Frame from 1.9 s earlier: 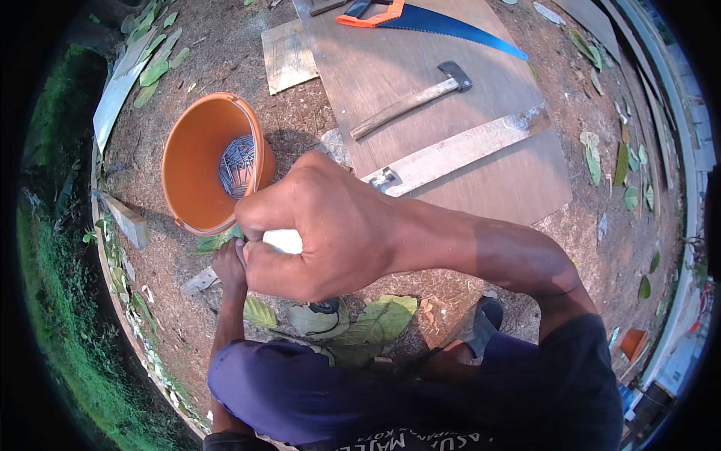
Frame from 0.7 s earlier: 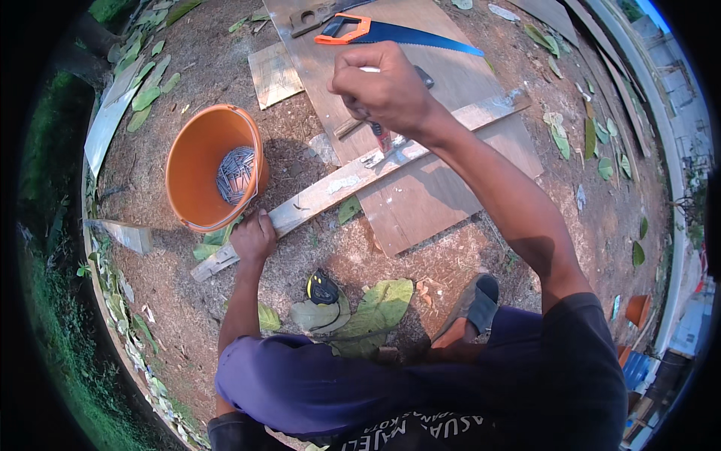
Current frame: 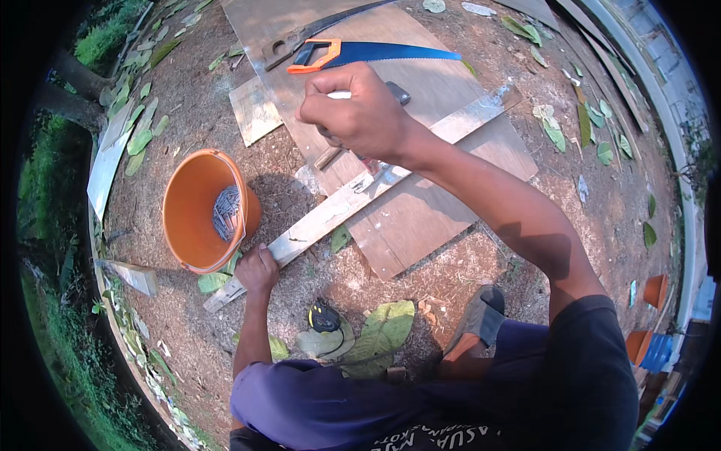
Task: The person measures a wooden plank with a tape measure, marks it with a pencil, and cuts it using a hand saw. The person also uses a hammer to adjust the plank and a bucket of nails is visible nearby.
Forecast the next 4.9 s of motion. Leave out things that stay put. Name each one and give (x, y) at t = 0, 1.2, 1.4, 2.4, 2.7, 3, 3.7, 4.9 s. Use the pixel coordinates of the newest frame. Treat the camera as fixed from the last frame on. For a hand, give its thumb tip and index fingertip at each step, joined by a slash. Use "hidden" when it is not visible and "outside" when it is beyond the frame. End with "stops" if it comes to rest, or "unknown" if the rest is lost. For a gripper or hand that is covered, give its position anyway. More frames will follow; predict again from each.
claw hammer with red and blue handle: (363, 156) (325, 315) (333, 326) (332, 325) (448, 298) (435, 302) (314, 317) (272, 305)
long wooden plank: (349, 200) (297, 283) (294, 286) (303, 286) (324, 293) (324, 285) (301, 284) (303, 285)
left hand: (259, 242)/(260, 250) (236, 263)/(234, 269) (236, 264)/(234, 272) (227, 259)/(224, 250) (221, 266)/(218, 260) (240, 265)/(228, 258) (264, 290)/(234, 261) (249, 263)/(241, 253)
right hand: (301, 113)/(315, 132) (331, 300)/(350, 301) (346, 324)/(358, 315) (348, 364)/(384, 361) (505, 303)/(513, 312) (464, 305)/(469, 295) (262, 253)/(290, 277) (211, 281)/(228, 290)

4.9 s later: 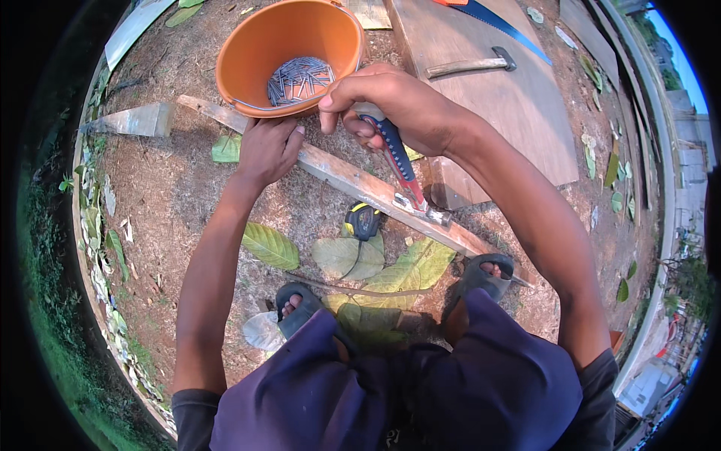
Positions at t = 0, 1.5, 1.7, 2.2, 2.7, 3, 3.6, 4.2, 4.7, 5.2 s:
claw hammer with red and blue handle: (398, 160) (424, 219) (467, 278) (526, 231) (532, 63) (522, 30) (515, 33) outside outside hidden
long wooden plank: (355, 184) (315, 180) (366, 206) (351, 214) (360, 215) (352, 206) (351, 217) (359, 212) (362, 196) (348, 165)
left hand: (303, 137)/(295, 125) (286, 143)/(277, 145) (286, 138)/(278, 144) (277, 146)/(268, 151) (284, 151)/(273, 158) (296, 149)/(285, 155) (286, 153)/(279, 154) (308, 190)/(285, 151) (317, 190)/(288, 164) (260, 185)/(231, 198)
right hand: (322, 98)/(332, 124) (495, 259)/(516, 259) (524, 297)/(526, 294) (590, 253)/(582, 262) (617, 59)/(610, 71) (563, 35)/(556, 41) (531, 38)/(524, 46) (528, 134)/(521, 132) (479, 243)/(486, 223) (451, 217)/(450, 189)

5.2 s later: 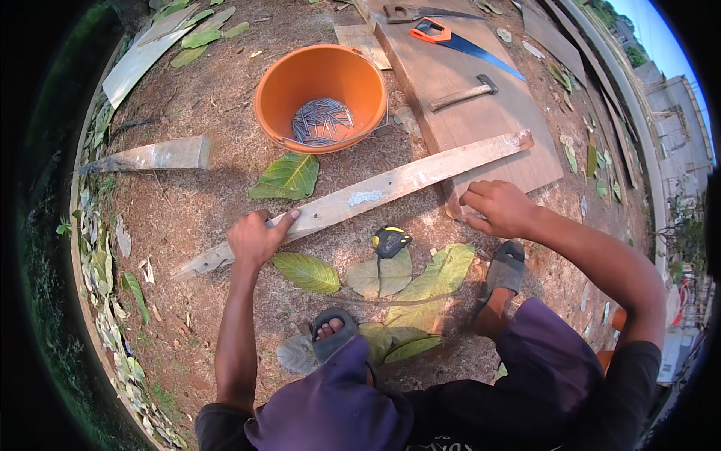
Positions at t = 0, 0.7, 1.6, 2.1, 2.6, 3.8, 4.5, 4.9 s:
black and yellow tape measure: (390, 241) (383, 254) (381, 261) (363, 236) (341, 205) stops
left hand: (298, 216)/(266, 232) (359, 265)/(351, 247) (392, 268)/(376, 259) (376, 238)/(353, 236) (359, 208)/(333, 205) (354, 205)/(330, 203) (351, 201)/(324, 207) (351, 198)/(325, 196)
right hand: (470, 223)/(465, 200) (384, 275)/(389, 245) (421, 246)/(425, 235) (533, 135)/(536, 133) (529, 135)/(530, 134) (351, 250)/(367, 209) (327, 238)/(355, 201) (323, 230)/(354, 200)

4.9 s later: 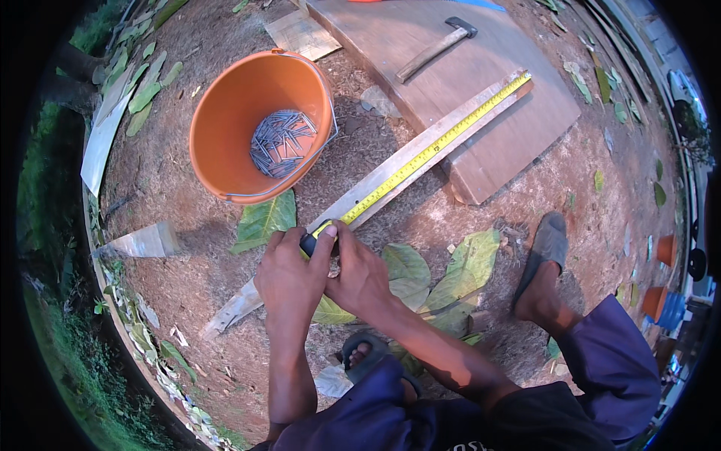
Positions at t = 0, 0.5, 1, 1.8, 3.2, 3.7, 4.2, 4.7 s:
long wooden plank: (366, 194) (366, 194) (366, 194) (373, 191) (379, 230) (375, 238) (375, 235) (374, 213)
black and yellow tape measure: (317, 239) (315, 243) (314, 242) (321, 245) (385, 342) (405, 335) (391, 208) (280, 143)
left hand: (328, 233)/(302, 234) (345, 215)/(336, 214) (349, 211)/(335, 210) (351, 206)/(345, 211) (383, 246)/(358, 239) (391, 250)/(370, 242) (389, 245)/(361, 233) (372, 222)/(355, 210)
right hand: (312, 271)/(339, 223) (303, 270)/(336, 225) (304, 270)/(338, 220) (309, 271)/(341, 221) (387, 367)/(378, 320) (406, 364)/(398, 310) (381, 266)/(438, 161) (300, 169)/(298, 105)

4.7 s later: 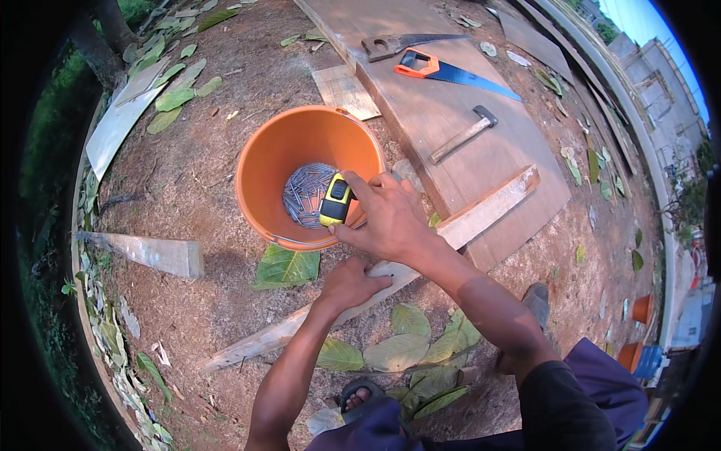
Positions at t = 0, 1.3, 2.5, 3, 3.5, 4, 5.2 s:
long wooden plank: (389, 274) (389, 281) (402, 251) (421, 242) (430, 241) stops
black and yellow tape measure: (337, 201) (259, 162) (259, 162) hidden hidden hidden hidden
hand saw with wooden handle: (406, 41) (400, 42) (572, 138) (531, 296) (508, 308) (492, 306) (494, 298)
left hand: (391, 282)/(372, 269) (385, 292)/(363, 286) (390, 269)/(365, 264) (415, 251)/(394, 251) (429, 251)/(404, 248) (430, 249)/(408, 252) (433, 248)/(409, 251)
right hand: (346, 227)/(355, 169) (347, 66)/(370, 48) (605, 178)/(598, 169) (516, 358)/(515, 340) (495, 356)/(498, 334) (482, 353)/(488, 332) (483, 348)/(490, 327)

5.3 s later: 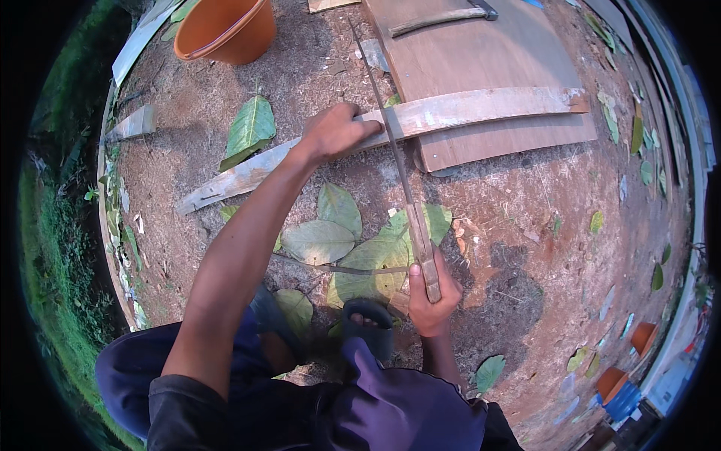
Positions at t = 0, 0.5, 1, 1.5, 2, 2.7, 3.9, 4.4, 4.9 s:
long wooden plank: (385, 124) (386, 124) (381, 128) (389, 144) (386, 126) (381, 116) (380, 114) (378, 120) (377, 114)
hand saw with wooden handle: (404, 186) (408, 196) (406, 193) (405, 191) (389, 154) (391, 137) (391, 148) (415, 213) (408, 206)
left hand: (378, 129)/(361, 132) (376, 129)/(358, 131) (361, 118)/(350, 125) (366, 129)/(356, 134) (358, 116)/(349, 123) (358, 104)/(344, 119) stops
right hand: (414, 274)/(431, 248) (414, 275)/(432, 250) (417, 281)/(435, 254) (411, 262)/(430, 234) (404, 245)/(418, 212) (406, 225)/(421, 192) (416, 242)/(425, 213) (433, 297)/(444, 261) (427, 281)/(435, 250)

